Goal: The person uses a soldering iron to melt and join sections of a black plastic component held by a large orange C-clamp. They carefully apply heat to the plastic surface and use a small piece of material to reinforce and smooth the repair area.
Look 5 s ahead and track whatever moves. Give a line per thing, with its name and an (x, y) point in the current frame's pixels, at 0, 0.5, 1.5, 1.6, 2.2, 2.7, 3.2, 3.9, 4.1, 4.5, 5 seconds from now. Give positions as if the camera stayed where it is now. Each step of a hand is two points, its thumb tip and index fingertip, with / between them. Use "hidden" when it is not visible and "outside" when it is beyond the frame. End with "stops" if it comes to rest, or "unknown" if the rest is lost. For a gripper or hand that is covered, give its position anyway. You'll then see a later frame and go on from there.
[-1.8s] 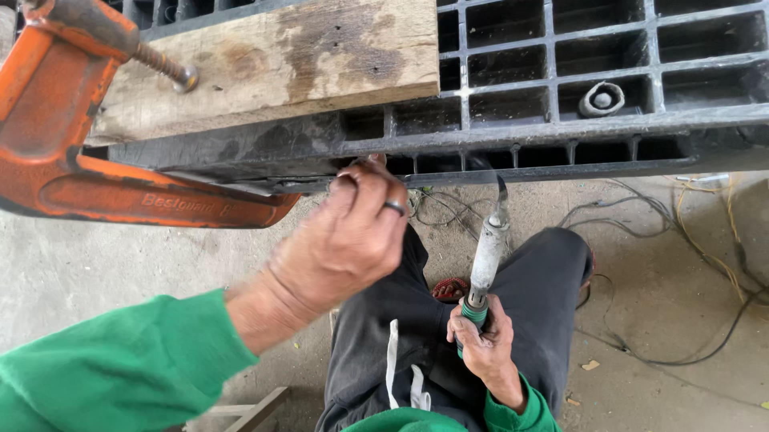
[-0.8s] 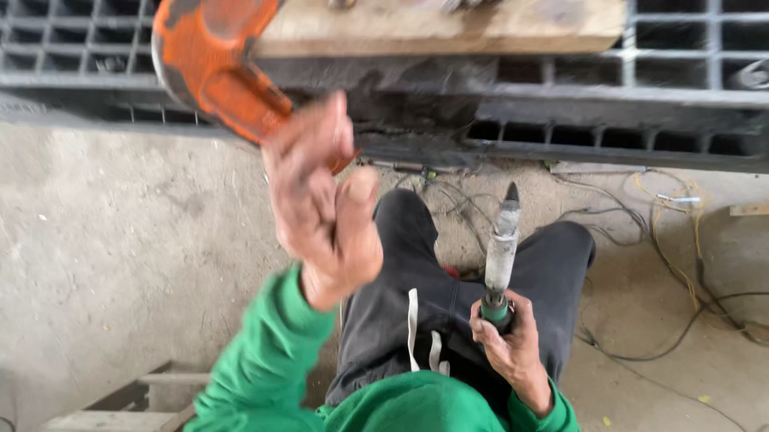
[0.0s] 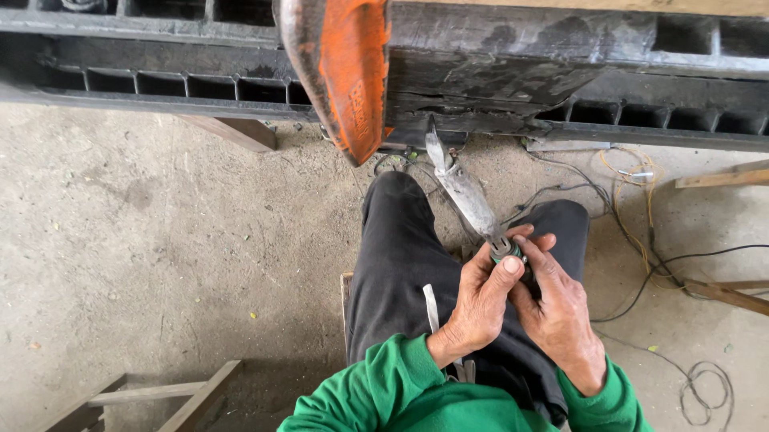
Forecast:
soldering iron with green handle: (479, 214) (474, 209) (488, 198) (489, 197) (492, 197) (492, 192) (492, 191) (484, 201) (489, 201) (493, 201) (492, 193)
left hand: (514, 258)/(530, 229) (507, 250)/(528, 224) (513, 249)/(533, 221) (516, 248)/(535, 218) (519, 244)/(540, 213) (521, 238)/(540, 208) (522, 235)/(542, 209) (519, 251)/(533, 220) (523, 250)/(538, 220) (527, 246)/(545, 219) (529, 234)/(547, 209)
right hand: (513, 275)/(524, 239) (509, 268)/(521, 232) (508, 273)/(526, 229) (511, 269)/(530, 224) (511, 265)/(534, 219) (514, 260)/(537, 216) (513, 258)/(536, 214) (519, 262)/(525, 224) (523, 263)/(528, 225) (524, 260)/(536, 225) (519, 257)/(539, 214)

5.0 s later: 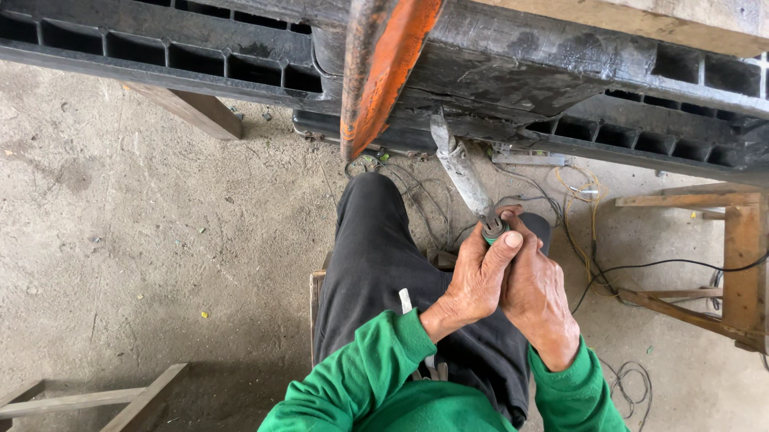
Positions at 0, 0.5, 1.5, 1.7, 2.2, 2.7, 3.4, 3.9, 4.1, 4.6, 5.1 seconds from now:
left hand: (512, 234)/(523, 213) (512, 232)/(522, 222) (512, 231)/(518, 217) (513, 230)/(519, 217) (507, 237)/(511, 213) (515, 250)/(519, 224) (518, 239)/(519, 222) (518, 241)/(523, 223) (520, 239)/(524, 223) (520, 238)/(524, 227) (520, 238)/(524, 233)

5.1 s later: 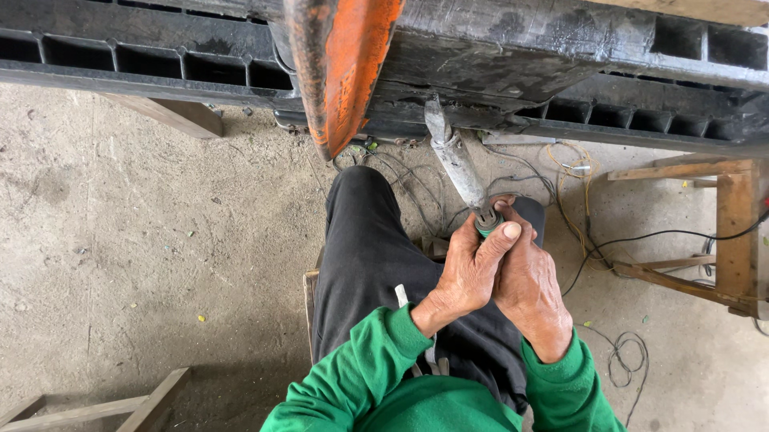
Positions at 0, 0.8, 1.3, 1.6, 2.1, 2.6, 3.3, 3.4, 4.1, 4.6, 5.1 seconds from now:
soldering iron with green handle: (467, 185) (464, 192) (466, 208) (469, 201) (472, 197) (514, 174) (500, 191) (493, 191) (482, 184) (489, 183) (484, 193)
left hand: (512, 226)/(518, 219) (502, 237)/(501, 208) (512, 252)/(507, 221) (514, 245)/(510, 213) (518, 237)/(514, 208) (584, 208)/(592, 184) (556, 232)/(563, 213) (553, 228)/(554, 208) (551, 223)/(542, 194) (559, 225)/(547, 203) (550, 234)/(535, 215)
right hand: (488, 248)/(507, 206) (488, 247)/(495, 211) (493, 263)/(499, 231) (494, 255)/(501, 222) (497, 255)/(511, 215) (569, 230)/(579, 186) (539, 257)/(556, 218) (528, 256)/(540, 216) (515, 250)/(520, 220) (525, 254)/(529, 208) (509, 266)/(513, 229)

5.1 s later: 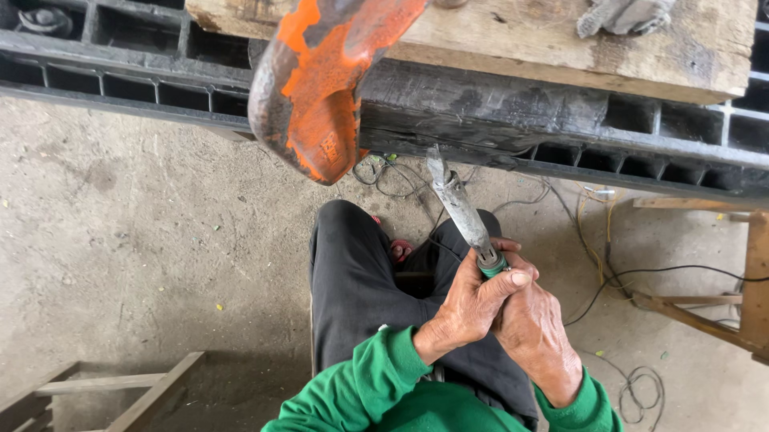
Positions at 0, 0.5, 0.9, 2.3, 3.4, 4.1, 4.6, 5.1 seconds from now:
left hand: (522, 273)/(517, 250) (465, 273)/(495, 247) (467, 273)/(498, 247) (494, 271)/(520, 235) (491, 266)/(515, 238) (487, 268)/(507, 237) (482, 267)/(502, 235) (484, 266)/(500, 235)
right hand: (490, 297)/(496, 261) (473, 286)/(494, 254) (474, 288)/(493, 259) (500, 278)/(518, 254) (493, 279)/(513, 249) (483, 278)/(505, 247) stops

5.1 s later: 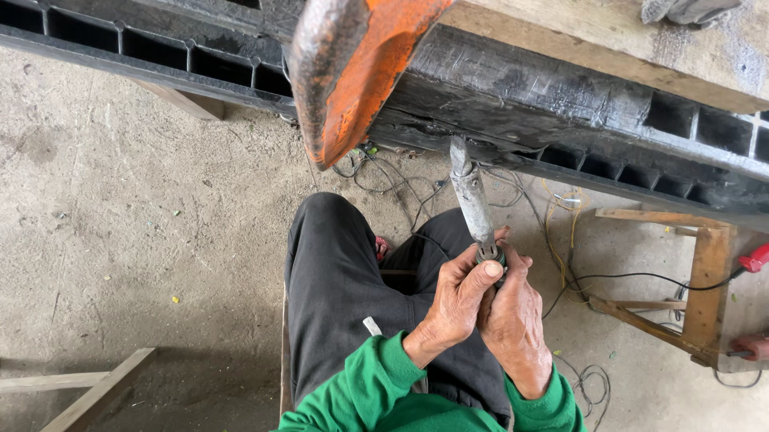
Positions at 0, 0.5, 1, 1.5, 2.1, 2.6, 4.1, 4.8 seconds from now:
left hand: (495, 265)/(507, 234) (495, 266)/(505, 237) (492, 270)/(502, 237) (501, 284)/(508, 249) (508, 272)/(520, 239) (504, 265)/(513, 233) (507, 260)/(511, 232) (504, 257)/(507, 229)
right hand: (482, 277)/(508, 244) (482, 277)/(507, 243) (484, 280)/(501, 245) (492, 291)/(508, 258) (499, 281)/(516, 250) (490, 276)/(517, 242) (491, 271)/(512, 244) (491, 268)/(511, 240)

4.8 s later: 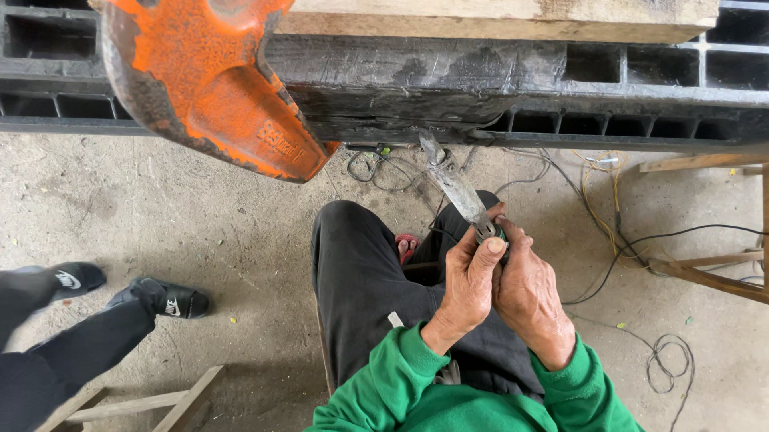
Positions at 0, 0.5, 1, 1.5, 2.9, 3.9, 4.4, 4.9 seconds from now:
soldering iron with green handle: (467, 202) (466, 200) (466, 199) (464, 205) (452, 213) stops
left hand: (495, 241)/(504, 210) (494, 241)/(502, 209) (495, 238)/(501, 205) (491, 250)/(494, 210) (469, 267)/(474, 221) (482, 256)/(492, 237) (468, 260)/(479, 243) (464, 265)/(476, 250)
right hand: (491, 253)/(508, 221) (487, 253)/(507, 221) (487, 253)/(508, 219) (488, 258)/(499, 223) (465, 268)/(483, 236) (466, 271)/(484, 241) (455, 275)/(469, 241) (454, 281)/(469, 253)

